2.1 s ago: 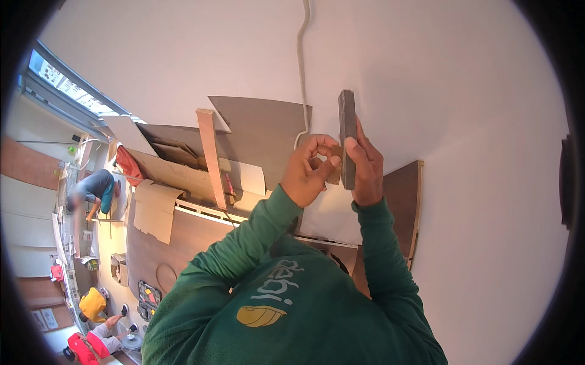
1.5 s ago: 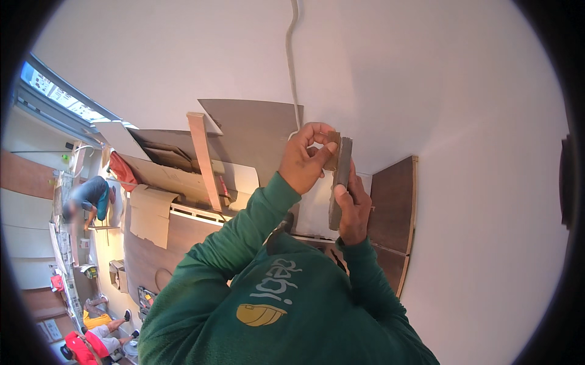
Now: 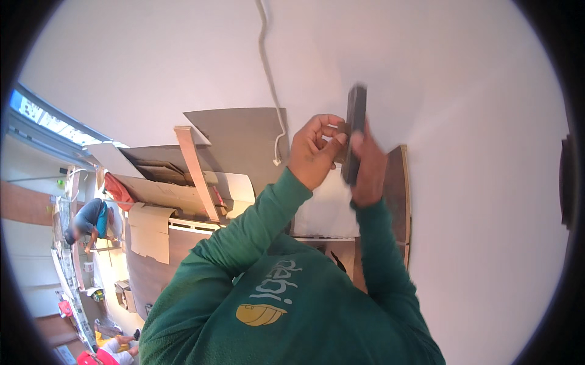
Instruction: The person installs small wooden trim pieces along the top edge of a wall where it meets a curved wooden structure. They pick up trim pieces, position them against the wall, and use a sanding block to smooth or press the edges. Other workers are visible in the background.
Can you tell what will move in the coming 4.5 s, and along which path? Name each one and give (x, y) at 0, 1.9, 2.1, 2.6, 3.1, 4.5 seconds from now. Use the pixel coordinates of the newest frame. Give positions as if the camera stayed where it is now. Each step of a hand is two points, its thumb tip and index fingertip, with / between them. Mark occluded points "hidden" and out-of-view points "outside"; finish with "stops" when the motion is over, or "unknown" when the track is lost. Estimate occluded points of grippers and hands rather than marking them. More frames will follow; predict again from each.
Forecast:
dark gray sanding block: (354, 135) (370, 117) (357, 175) (371, 146) (383, 112) (391, 156)
small brown trim piece: (342, 142) (353, 158) (347, 154) (357, 155) (364, 153) (385, 143)
left hand: (346, 137)/(343, 123) (358, 155)/(355, 140) (352, 146)/(350, 133) (360, 148)/(358, 135) (368, 149)/(365, 136) (385, 140)/(384, 127)
right hand: (360, 146)/(363, 122) (374, 124)/(376, 102) (363, 169)/(368, 141) (369, 148)/(380, 126) (386, 120)/(389, 101) (402, 156)/(399, 136)

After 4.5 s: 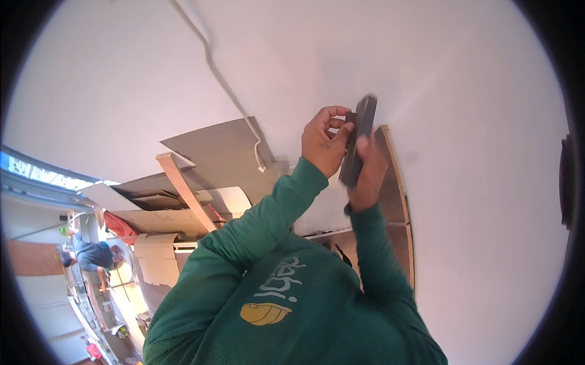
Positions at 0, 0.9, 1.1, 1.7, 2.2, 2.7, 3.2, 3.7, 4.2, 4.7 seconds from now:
dark gray sanding block: (358, 141) (368, 118) (352, 155) (367, 119) (361, 142) (363, 171) (375, 137) (387, 129) (373, 175) (397, 133)
small brown trim piece: (350, 130) (354, 147) (344, 138) (351, 157) (348, 154) (352, 156) (359, 155) (371, 146) (372, 134) (379, 137)
left hand: (350, 127)/(346, 114) (354, 143)/(353, 131) (345, 131)/(343, 119) (353, 152)/(350, 139) (352, 148)/(348, 133) (358, 147)/(355, 132) (360, 151)/(359, 137) (374, 141)/(371, 127) (373, 130)/(371, 118) (378, 136)/(375, 124)
right hand: (367, 139)/(363, 119) (371, 124)/(370, 108) (362, 148)/(361, 129) (367, 128)/(372, 107) (365, 140)/(370, 115) (367, 164)/(373, 135) (378, 139)/(382, 114) (392, 135)/(388, 114) (389, 165)/(386, 139) (397, 138)/(393, 116)

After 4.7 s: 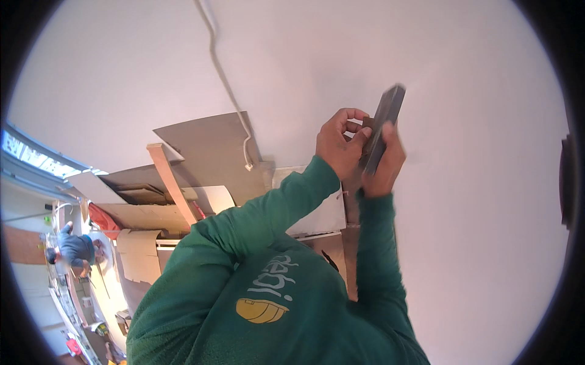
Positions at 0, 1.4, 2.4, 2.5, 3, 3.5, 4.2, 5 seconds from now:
dark gray sanding block: (383, 130) (362, 160) (388, 130) (386, 129) (383, 137) (365, 169) (389, 131) (379, 154)
small brown trim piece: (367, 133) (365, 120) (363, 154) (364, 154) (368, 160) (363, 150) (369, 162) (371, 149)
left hand: (365, 132)/(363, 121) (361, 124)/(361, 112) (365, 149)/(361, 137) (365, 150)/(363, 139) (370, 155)/(369, 143) (367, 145)/(366, 136) (374, 157)/(371, 146) (375, 144)/(373, 133)
right hand: (383, 133)/(381, 114) (373, 155)/(358, 135) (402, 130)/(382, 127) (397, 127)/(383, 113) (390, 146)/(382, 131) (375, 166)/(374, 147) (392, 135)/(391, 123) (382, 157)/(387, 138)

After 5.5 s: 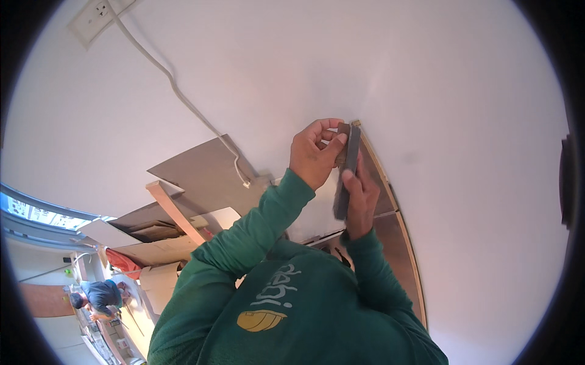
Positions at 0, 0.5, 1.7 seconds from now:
dark gray sanding block: (346, 171) (382, 114) (358, 148)
small brown trim piece: (342, 143) (346, 153) (349, 126)
left hand: (343, 134)/(340, 124) (347, 147)/(343, 134) (349, 121)/(346, 110)
right hand: (349, 169)/(355, 147) (395, 112)/(379, 106) (363, 140)/(365, 120)

